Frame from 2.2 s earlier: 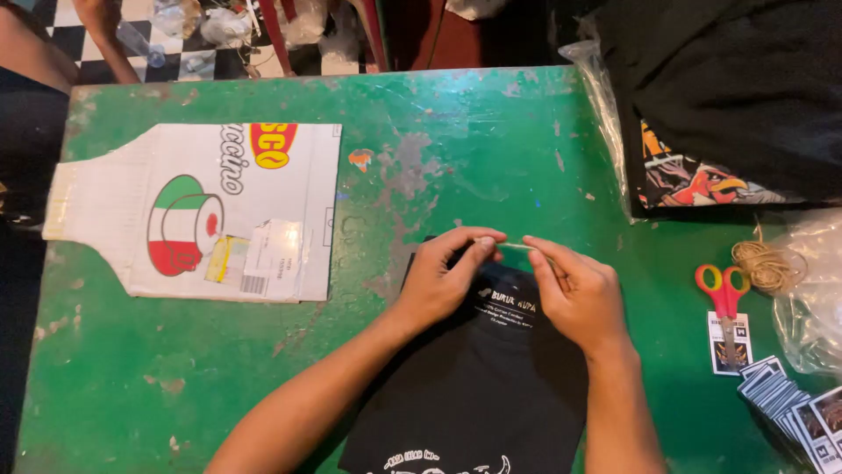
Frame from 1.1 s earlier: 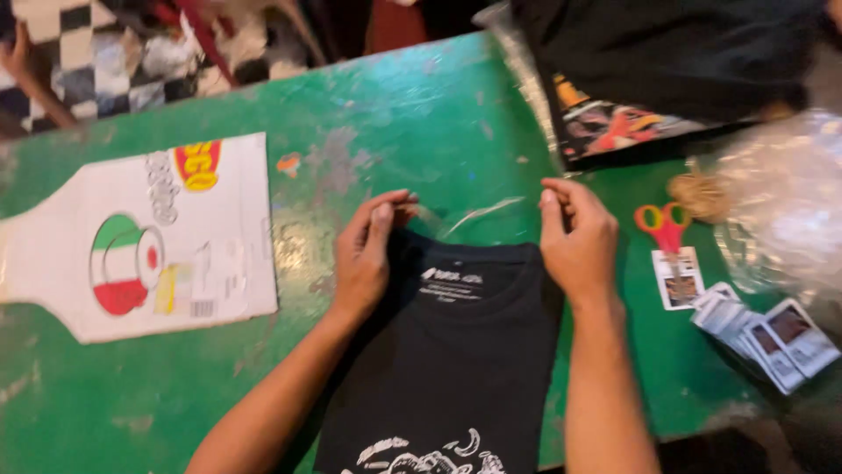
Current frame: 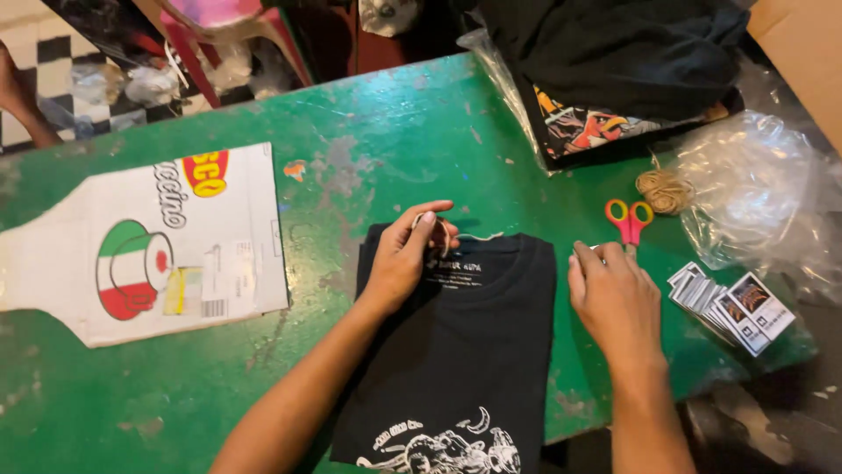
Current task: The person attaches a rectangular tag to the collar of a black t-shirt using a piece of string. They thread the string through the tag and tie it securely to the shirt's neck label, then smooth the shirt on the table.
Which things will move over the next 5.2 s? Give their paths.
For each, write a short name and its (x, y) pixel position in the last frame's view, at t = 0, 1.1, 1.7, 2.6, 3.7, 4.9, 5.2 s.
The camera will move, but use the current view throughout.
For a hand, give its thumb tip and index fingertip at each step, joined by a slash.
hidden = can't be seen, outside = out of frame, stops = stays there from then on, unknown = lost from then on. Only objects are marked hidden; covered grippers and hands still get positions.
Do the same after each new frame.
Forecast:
piece of twine string: (460, 237) (444, 273) (448, 245) (454, 205) (446, 209) (488, 231) (491, 217)
rectangular printed hang tag: (599, 249) (451, 239) (462, 245) hidden (444, 202) hidden hidden
left hand: (429, 217)/(450, 205) (446, 235)/(454, 250) (446, 249)/(456, 262) (430, 213)/(451, 180) (436, 210)/(439, 200) (441, 226)/(442, 221) (449, 232)/(450, 228)
right hand: (570, 263)/(577, 245) (455, 236)/(426, 212) (459, 223)/(448, 220) (452, 203)/(452, 200) (450, 210)/(456, 188) (539, 208)/(517, 182) (533, 187)/(539, 169)

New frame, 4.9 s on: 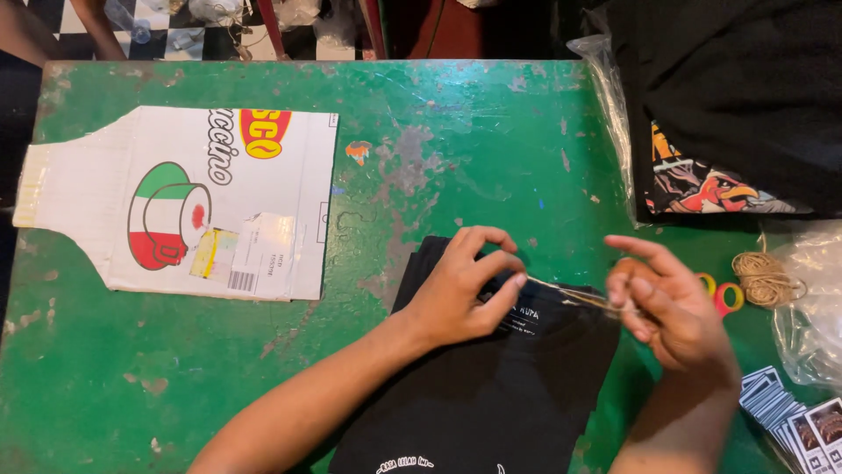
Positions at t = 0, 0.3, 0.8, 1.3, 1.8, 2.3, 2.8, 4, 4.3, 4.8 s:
piece of twine string: (568, 294) (570, 273) (550, 218) (541, 214) (520, 260) (531, 313) (530, 332) (533, 327) (524, 326) (526, 312)
rectangular printed hang tag: hidden hidden (554, 273) (520, 260) (481, 252) (495, 317) (496, 323) (483, 347) (481, 349) (476, 344)
left hand: (520, 279)/(521, 271) (521, 281)/(522, 274) (508, 265)/(506, 261) (481, 235)/(483, 237) (435, 217)/(435, 236) (484, 236)/(475, 250) (479, 246)/(472, 267) (502, 253)/(508, 269) (514, 272)/(520, 263) (511, 286)/(519, 284)
right hand: (636, 284)/(612, 241) (627, 250)/(638, 230) (595, 264)/(580, 238) (611, 252)/(615, 241) (605, 281)/(598, 259) (612, 296)/(595, 290) (522, 319)/(505, 293) (529, 339)/(519, 317) (538, 326)/(527, 297) (560, 290)/(550, 270)

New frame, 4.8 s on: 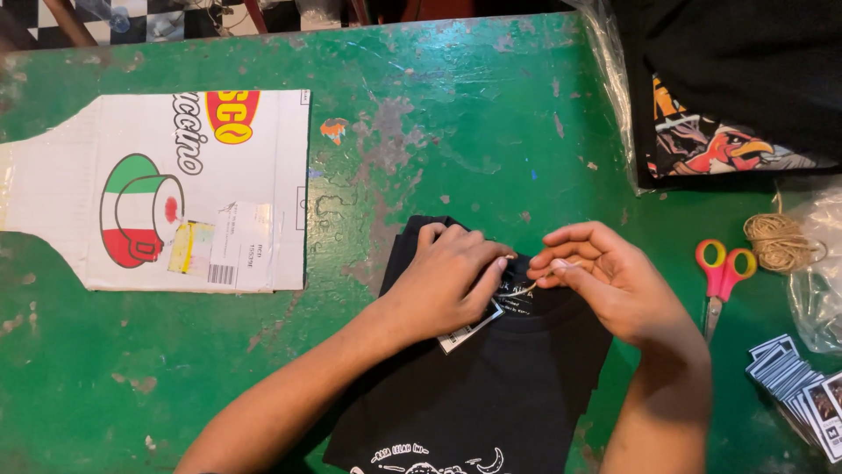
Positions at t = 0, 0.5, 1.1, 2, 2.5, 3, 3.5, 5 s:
piece of twine string: (521, 291) (524, 284) (526, 309) (522, 317) (522, 317) (520, 318) (518, 317) (515, 312)
left hand: (503, 265)/(513, 262) (511, 278)/(510, 271) stops
right hand: (557, 266)/(546, 246) (550, 264)/(540, 255) (554, 283)/(530, 240) (536, 283)/(535, 273) (532, 284)/(531, 276) (531, 283)/(532, 278) (522, 283)/(527, 282) (529, 279)/(529, 271)

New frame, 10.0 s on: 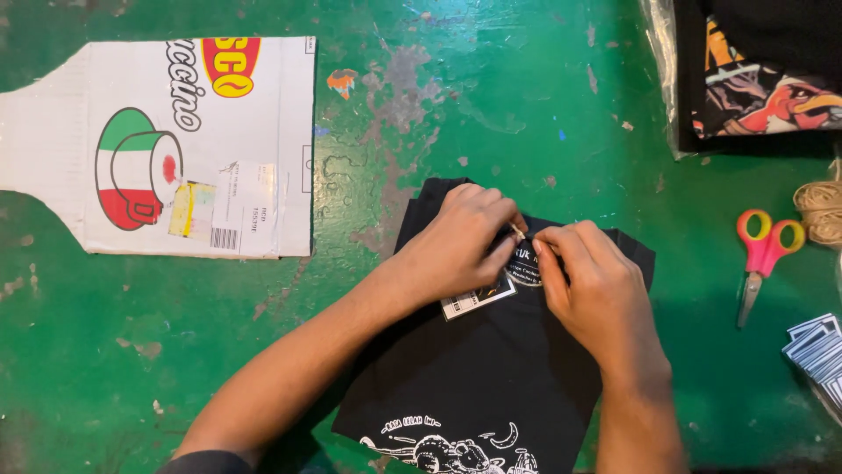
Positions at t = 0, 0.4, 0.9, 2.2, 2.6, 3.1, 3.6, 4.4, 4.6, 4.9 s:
piece of twine string: (524, 279) (522, 280) (518, 277) (512, 244) (514, 255) (488, 243) (504, 267) (516, 252) stops
rectangular printed hang tag: (478, 295) (475, 293) (470, 291) (465, 297) (525, 309) (524, 303) (523, 297) (537, 289) (535, 291) (532, 310)
left hand: (514, 240)/(518, 233) (517, 243)/(511, 229) (514, 240)/(510, 229) (464, 220)/(463, 223) (455, 239)/(460, 233) (450, 246)/(444, 238) (444, 269)/(440, 266) (500, 265)/(501, 250) (497, 251)/(495, 253) (489, 244)/(506, 230)
right hand: (541, 244)/(542, 244) (533, 242)/(533, 229) (530, 242)/(528, 231) (456, 332)/(465, 297) (526, 336)/(518, 305) (453, 276)/(460, 269) (475, 339)/(474, 323) (496, 286)/(504, 316) (486, 288)/(490, 277) (544, 241)/(538, 228)

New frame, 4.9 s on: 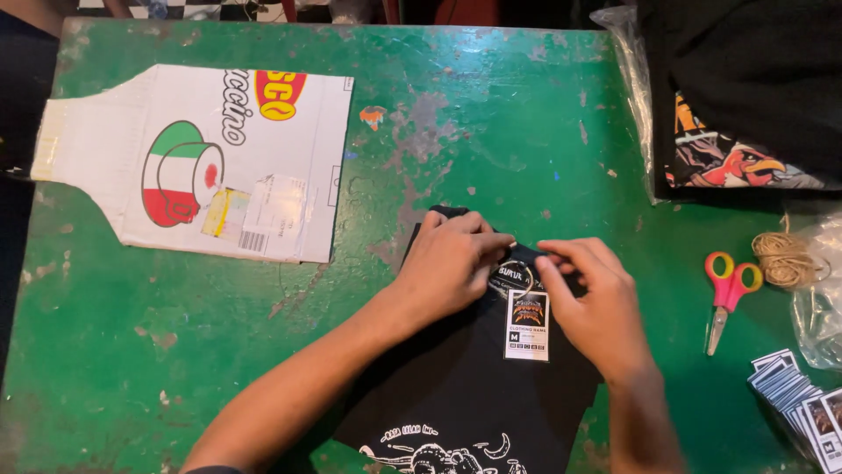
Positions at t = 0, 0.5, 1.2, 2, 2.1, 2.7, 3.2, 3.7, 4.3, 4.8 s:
piece of twine string: (521, 270) (517, 266) (517, 268) (524, 269) (524, 269) (523, 275) (522, 272) (522, 267) (518, 268) (504, 269)
left hand: (493, 260)/(509, 250) (511, 258)/(508, 254) (512, 258)/(503, 254) (515, 255)/(509, 252) (519, 255)/(507, 251) (516, 258)/(513, 256) (514, 260)/(519, 257) (513, 259)/(512, 255) (507, 271)/(500, 262) (485, 280)/(480, 268)
right hand: (542, 261)/(537, 248) (529, 270)/(530, 258) (529, 266)/(529, 257) (536, 267)/(537, 264) (537, 268)/(538, 266) (534, 272)/(534, 261) (540, 270)/(541, 268) (536, 269)/(535, 253) (529, 268)/(529, 256) (532, 270)/(531, 264)

